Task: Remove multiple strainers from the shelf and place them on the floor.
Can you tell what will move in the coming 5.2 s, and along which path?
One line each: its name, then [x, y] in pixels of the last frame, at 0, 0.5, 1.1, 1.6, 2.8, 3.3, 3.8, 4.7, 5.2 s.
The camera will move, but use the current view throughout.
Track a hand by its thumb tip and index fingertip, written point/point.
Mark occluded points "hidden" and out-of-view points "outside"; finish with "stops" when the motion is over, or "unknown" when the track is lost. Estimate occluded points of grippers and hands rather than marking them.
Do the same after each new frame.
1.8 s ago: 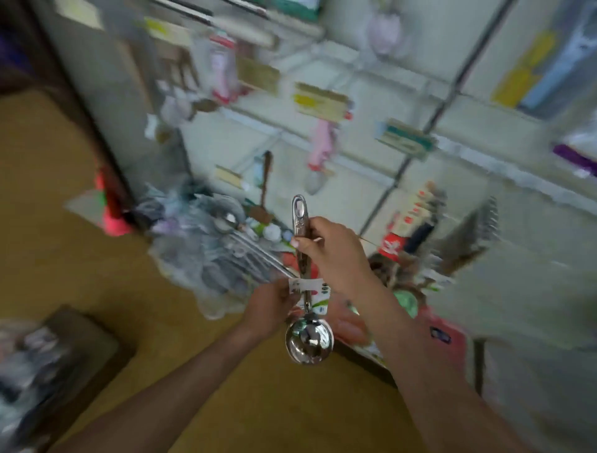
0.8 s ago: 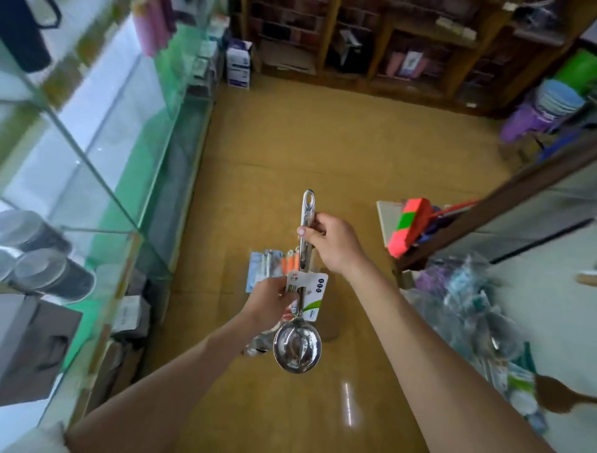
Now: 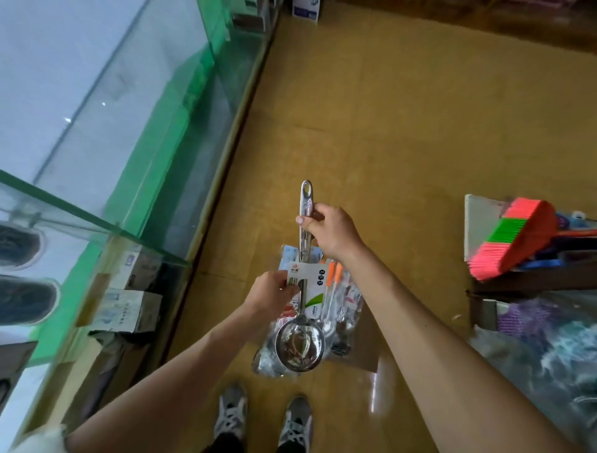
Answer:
steel ladle with label card: [303, 278] [304, 310] [299, 302] [298, 309] stops
left hand: [293, 287]/[294, 290] [298, 315]/[297, 320] [300, 294]/[290, 283] [355, 243]/[338, 206] unknown
right hand: [298, 216]/[302, 222] [303, 263]/[308, 269] [311, 266]/[317, 263] [395, 246]/[419, 231] unknown

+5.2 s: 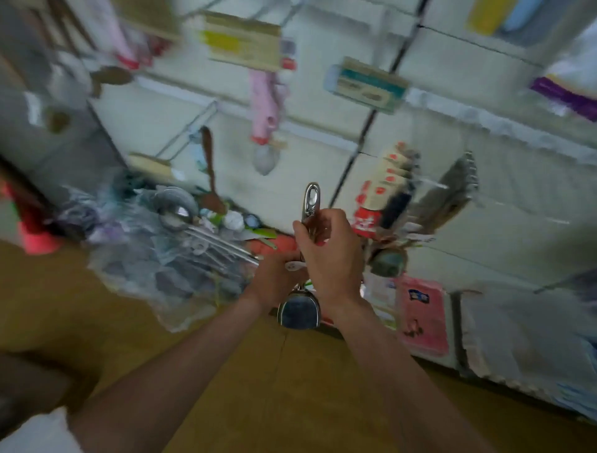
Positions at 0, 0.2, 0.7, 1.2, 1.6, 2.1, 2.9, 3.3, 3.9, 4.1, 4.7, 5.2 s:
steel spatula with label card: [303, 263] [180, 254] outside outside outside outside outside stops
left hand: [306, 270]/[303, 278] [190, 261]/[181, 272] outside outside outside outside outside outside [157, 207]/[138, 154] [291, 210]/[265, 154] [463, 266]/[435, 217] [450, 261]/[436, 220]
right hand: [296, 221]/[310, 221] [138, 211]/[158, 205] outside outside outside outside outside outside [191, 182]/[240, 148] [323, 199]/[363, 165] [465, 245]/[493, 221] [450, 215]/[468, 211]

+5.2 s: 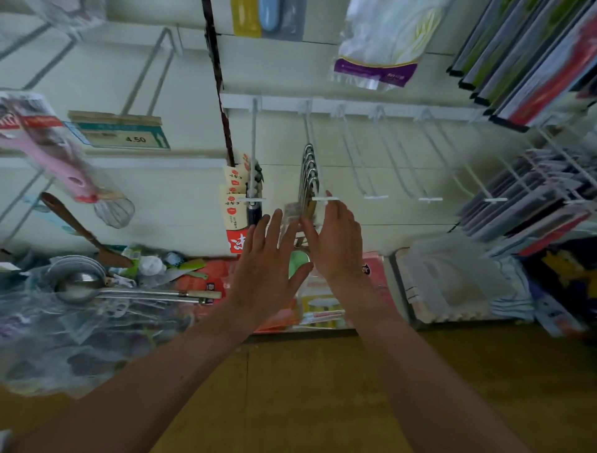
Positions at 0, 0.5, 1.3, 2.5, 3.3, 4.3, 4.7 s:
steel spatula with label card: [304, 219] [303, 229] [272, 292] outside outside outside outside
left hand: [309, 261]/[290, 223] [292, 268]/[279, 232] [270, 311]/[272, 312] unknown
right hand: [303, 214]/[324, 201] [304, 204]/[314, 211] [237, 251]/[253, 240] unknown

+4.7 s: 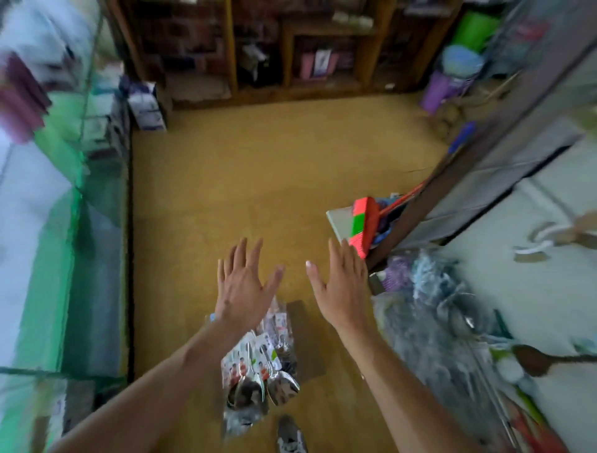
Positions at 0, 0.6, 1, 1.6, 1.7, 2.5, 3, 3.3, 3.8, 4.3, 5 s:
steel spatula with label card: hidden hidden outside outside outside outside outside outside outside outside [353, 335]
left hand: [282, 261]/[258, 233] outside outside outside outside outside outside outside outside outside [352, 333]/[356, 332]
right hand: [311, 259]/[332, 239] outside outside outside outside outside outside outside outside outside [350, 288]/[371, 279]

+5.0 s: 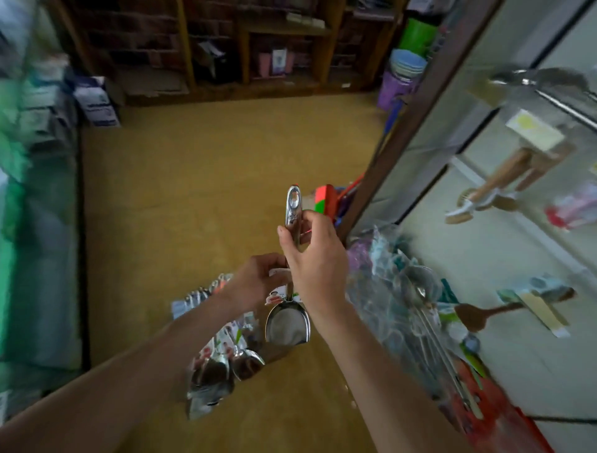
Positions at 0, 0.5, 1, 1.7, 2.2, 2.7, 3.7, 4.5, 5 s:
steel spatula with label card: [291, 273] [195, 275] [217, 324] [215, 333] stops
left hand: [292, 276]/[295, 274] [196, 271]/[197, 273] [213, 309]/[214, 318] [212, 324]/[200, 318] [194, 296]/[174, 290] [221, 241]/[201, 219] outside outside outside
right hand: [283, 227]/[303, 220] [176, 232]/[188, 226] [201, 283]/[210, 288] [207, 296]/[214, 290] [206, 292]/[216, 278] [233, 239]/[249, 220] outside outside outside

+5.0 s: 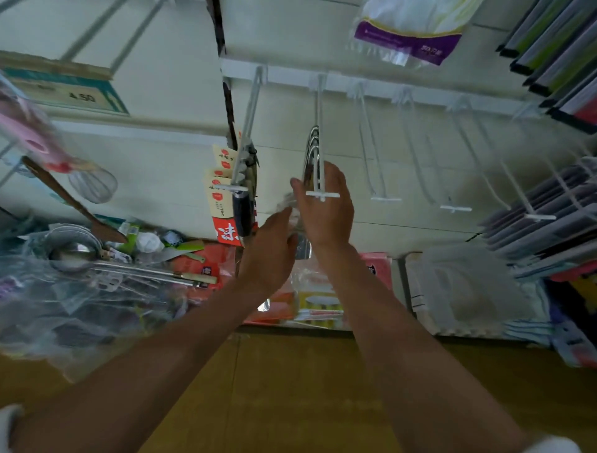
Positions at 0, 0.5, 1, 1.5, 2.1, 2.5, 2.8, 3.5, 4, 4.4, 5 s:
steel spatula in clear plastic sleeve: [304, 207] [301, 214] [305, 257] [216, 308] outside outside outside outside outside stops
left hand: [295, 234]/[292, 206] [308, 222]/[301, 216] [308, 261]/[315, 263] [204, 314]/[205, 310] outside outside outside outside outside outside unknown
right hand: [293, 181]/[316, 169] [303, 189]/[314, 186] [302, 223]/[313, 215] [156, 273]/[176, 256] outside unknown

